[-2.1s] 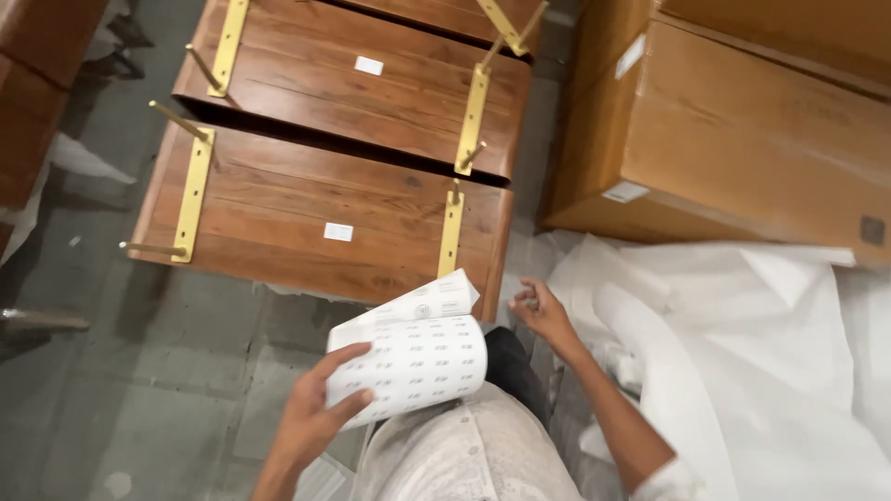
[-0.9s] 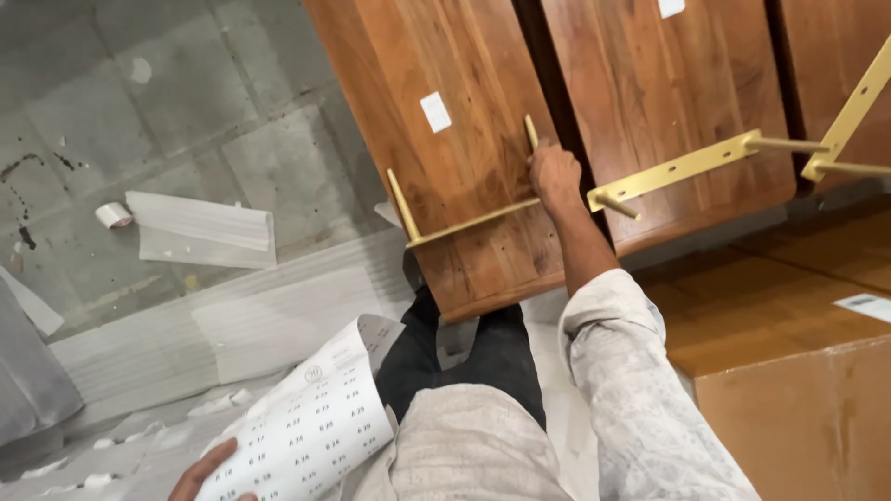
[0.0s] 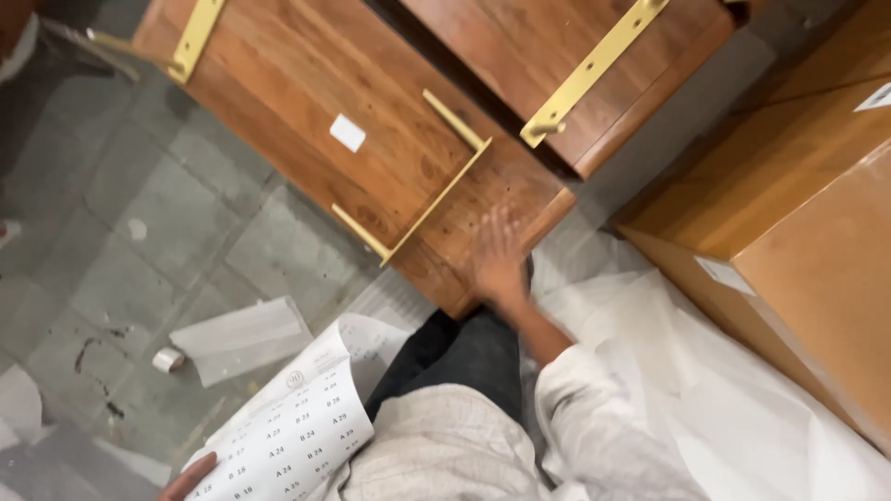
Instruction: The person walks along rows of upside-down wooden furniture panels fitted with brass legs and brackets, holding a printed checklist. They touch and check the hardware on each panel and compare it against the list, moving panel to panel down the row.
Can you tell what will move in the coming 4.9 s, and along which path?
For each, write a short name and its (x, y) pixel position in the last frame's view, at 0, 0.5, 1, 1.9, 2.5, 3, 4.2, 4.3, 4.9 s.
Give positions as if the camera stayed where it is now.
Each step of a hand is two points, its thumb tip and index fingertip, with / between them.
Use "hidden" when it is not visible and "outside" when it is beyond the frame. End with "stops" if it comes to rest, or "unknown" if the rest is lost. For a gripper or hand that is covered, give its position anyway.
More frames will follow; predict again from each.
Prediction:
white printed label sheet: hidden (320, 413) (424, 379) (464, 371) (393, 430) (383, 456) (408, 413) (407, 415) (411, 421)
right hand: (469, 260)/(486, 227) (513, 330)/(511, 324) (436, 431)/(405, 409) (465, 431)/(447, 411) (486, 219)/(479, 216) (458, 201)/(457, 193) (452, 185)/(447, 181) (454, 186)/(446, 183) (451, 195)/(444, 187)

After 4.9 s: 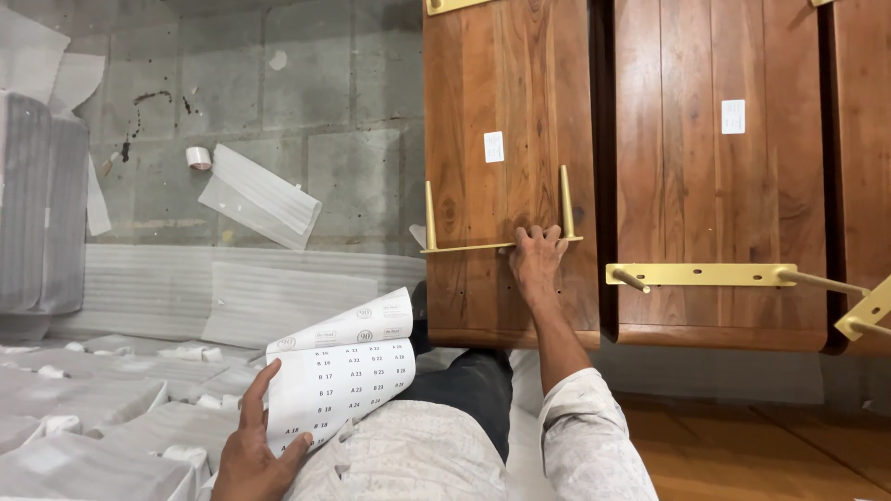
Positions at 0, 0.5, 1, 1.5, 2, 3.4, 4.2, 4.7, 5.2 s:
white printed label sheet: (340, 369) (345, 372) (334, 378) (349, 375) (385, 348) (299, 366) (321, 355) (300, 363) (296, 334)
left hand: (310, 433)/(271, 357) (314, 437)/(283, 360) (310, 434)/(286, 362) (319, 430)/(316, 392) (362, 418)/(334, 345) (278, 430)/(239, 378) (290, 412)/(259, 356) (274, 419)/(234, 363) (264, 391)/(231, 334)
right hand: (517, 247)/(519, 237) (521, 250)/(519, 239) (559, 264)/(564, 231) (510, 246)/(531, 218) (361, 409)/(348, 380) (514, 301)/(514, 298) (508, 300)/(518, 310) (505, 311)/(511, 311) (526, 308)/(529, 321)

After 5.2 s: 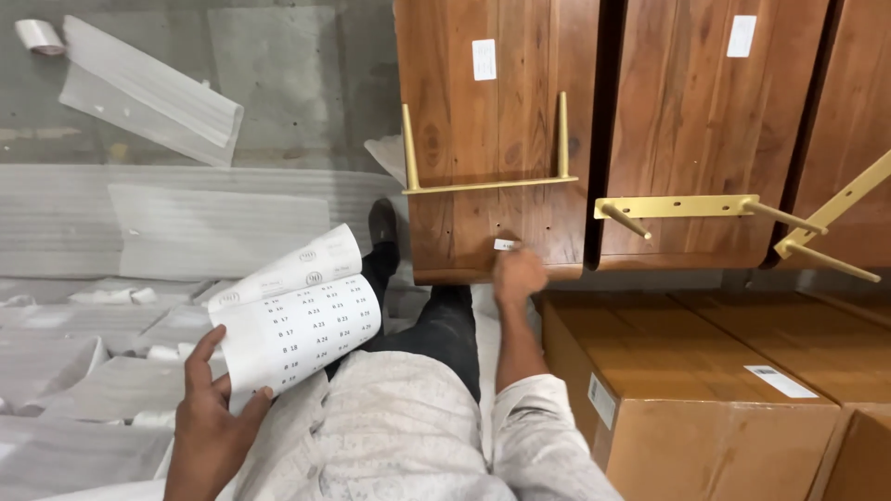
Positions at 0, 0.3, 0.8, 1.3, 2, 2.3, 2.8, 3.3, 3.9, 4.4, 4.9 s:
white printed label sheet: (295, 320) (278, 299) (272, 289) (270, 280) (361, 292) (418, 310) (446, 354) (458, 344) (473, 324) (638, 346) (877, 423)
brass two-legged bracket: (675, 207) (675, 207) (675, 207) (675, 207) (675, 207) (675, 207) (671, 197) (717, 180) stops
left hand: (275, 388)/(217, 332) (246, 365)/(196, 302) (224, 351)/(180, 284) (218, 336)/(179, 266) (315, 346)/(287, 266) (399, 372)/(357, 311) (435, 426)/(375, 381) (459, 421)/(401, 380) (452, 389)/(407, 338) (597, 396)/(583, 326) (802, 488)/(814, 417)
right hand: (512, 248)/(513, 259) (495, 250)/(501, 253) (506, 254)/(509, 258) (511, 244)/(511, 243) (564, 325)/(579, 320) (737, 233)/(786, 237) (762, 156)/(769, 159) (794, 158)/(825, 147) (603, 272)/(623, 235) (663, 418)/(640, 385) (828, 465)/(863, 452)

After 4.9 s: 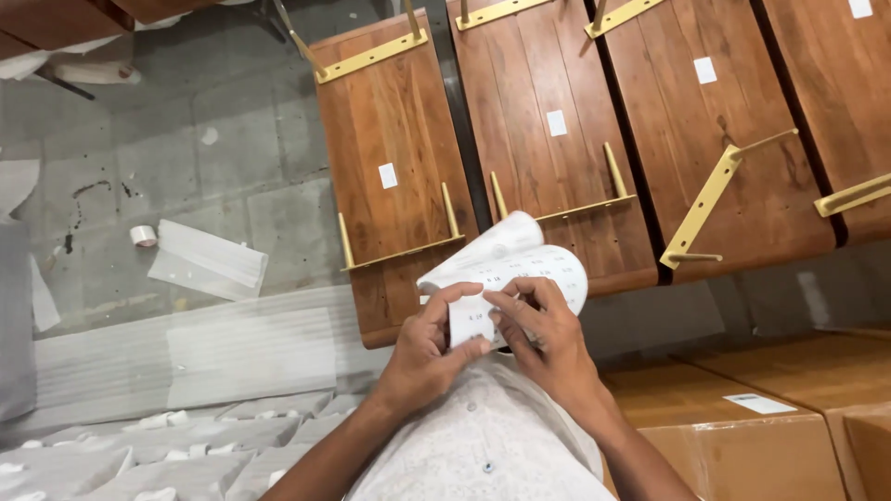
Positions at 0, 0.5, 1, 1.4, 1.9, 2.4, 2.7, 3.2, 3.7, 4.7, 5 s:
white printed label sheet: (508, 278) (477, 283) (497, 279) (427, 315) (421, 332) (435, 325) (436, 326) (437, 334) (439, 335) (443, 337) (454, 319)
left hand: (482, 338)/(476, 286) (478, 323)/(474, 286) (488, 325)/(485, 274) (411, 362)/(378, 317) (409, 375)/(364, 335) (420, 366)/(377, 326) (421, 367)/(377, 329) (423, 374)/(377, 338) (423, 383)/(379, 343) (422, 378)/(397, 345) (435, 362)/(429, 339)
right hand: (503, 322)/(490, 292) (490, 320)/(485, 299) (521, 332)/(519, 320) (590, 230)/(591, 227) (586, 220)/(592, 218) (583, 221)/(589, 218) (582, 221)/(591, 216) (574, 219)/(587, 210) (592, 218)/(587, 213) (599, 221)/(596, 189) (550, 281)/(579, 251)

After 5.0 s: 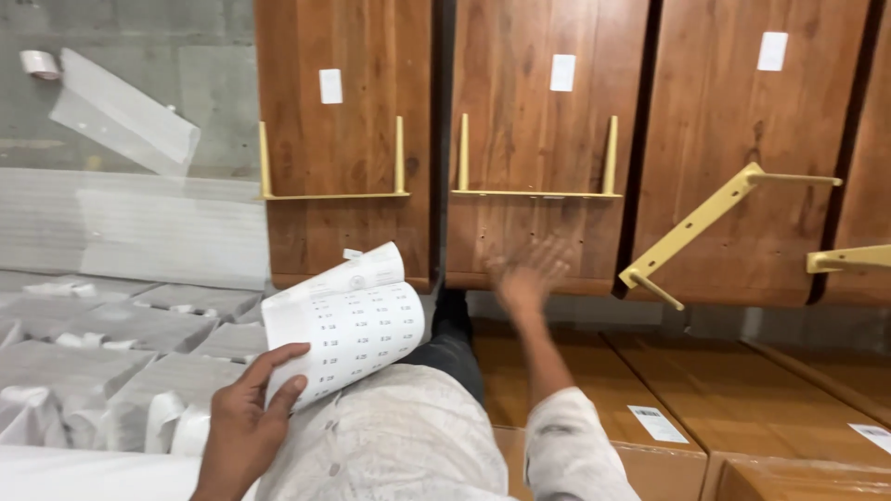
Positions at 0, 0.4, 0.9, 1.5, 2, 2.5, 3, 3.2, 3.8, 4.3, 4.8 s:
white printed label sheet: (344, 327) (342, 333) (371, 328) (367, 322) (383, 313) (353, 315) (340, 314) (342, 313) (339, 324) (355, 332) (389, 322)
left hand: (305, 381)/(305, 349) (302, 383)/(305, 356) (349, 375)/(343, 348) (353, 370)/(356, 333) (365, 361)/(363, 312) (323, 371)/(295, 321) (316, 378)/(284, 334) (318, 376)/(285, 332) (313, 386)/(278, 339) (326, 386)/(291, 342) (355, 366)/(342, 308)
right hand: (493, 265)/(536, 237) (479, 273)/(509, 242) (456, 336)/(448, 319) (374, 371)/(360, 351) (386, 370)/(386, 358) (553, 246)/(557, 241) (546, 228)/(555, 222) (550, 229)/(573, 222) (545, 240)/(543, 239) (540, 239)/(541, 237) (532, 336)/(539, 350)

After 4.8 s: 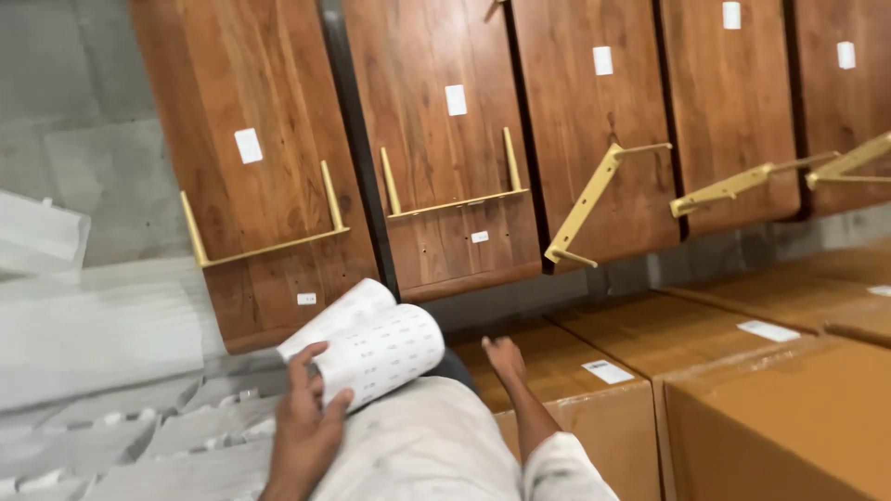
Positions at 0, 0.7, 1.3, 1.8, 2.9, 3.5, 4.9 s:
white printed label sheet: (369, 348) (464, 294) (496, 311) (445, 301) (543, 247) (745, 237) (669, 267)
brass two-legged bracket: (585, 203) (585, 203) (573, 213) (591, 210) (614, 197) stops
left hand: (348, 395)/(323, 347) (449, 331)/(413, 291) (485, 351)/(445, 317) (425, 339)/(386, 305) (528, 278)/(509, 243) (715, 275)/(718, 237) (672, 305)/(620, 276)
right hand: (486, 339)/(495, 350) (587, 245)/(569, 257) (530, 257)/(534, 256) (537, 218)/(532, 210) (599, 224)/(595, 219) (730, 265)/(733, 241) (635, 201)/(641, 202)

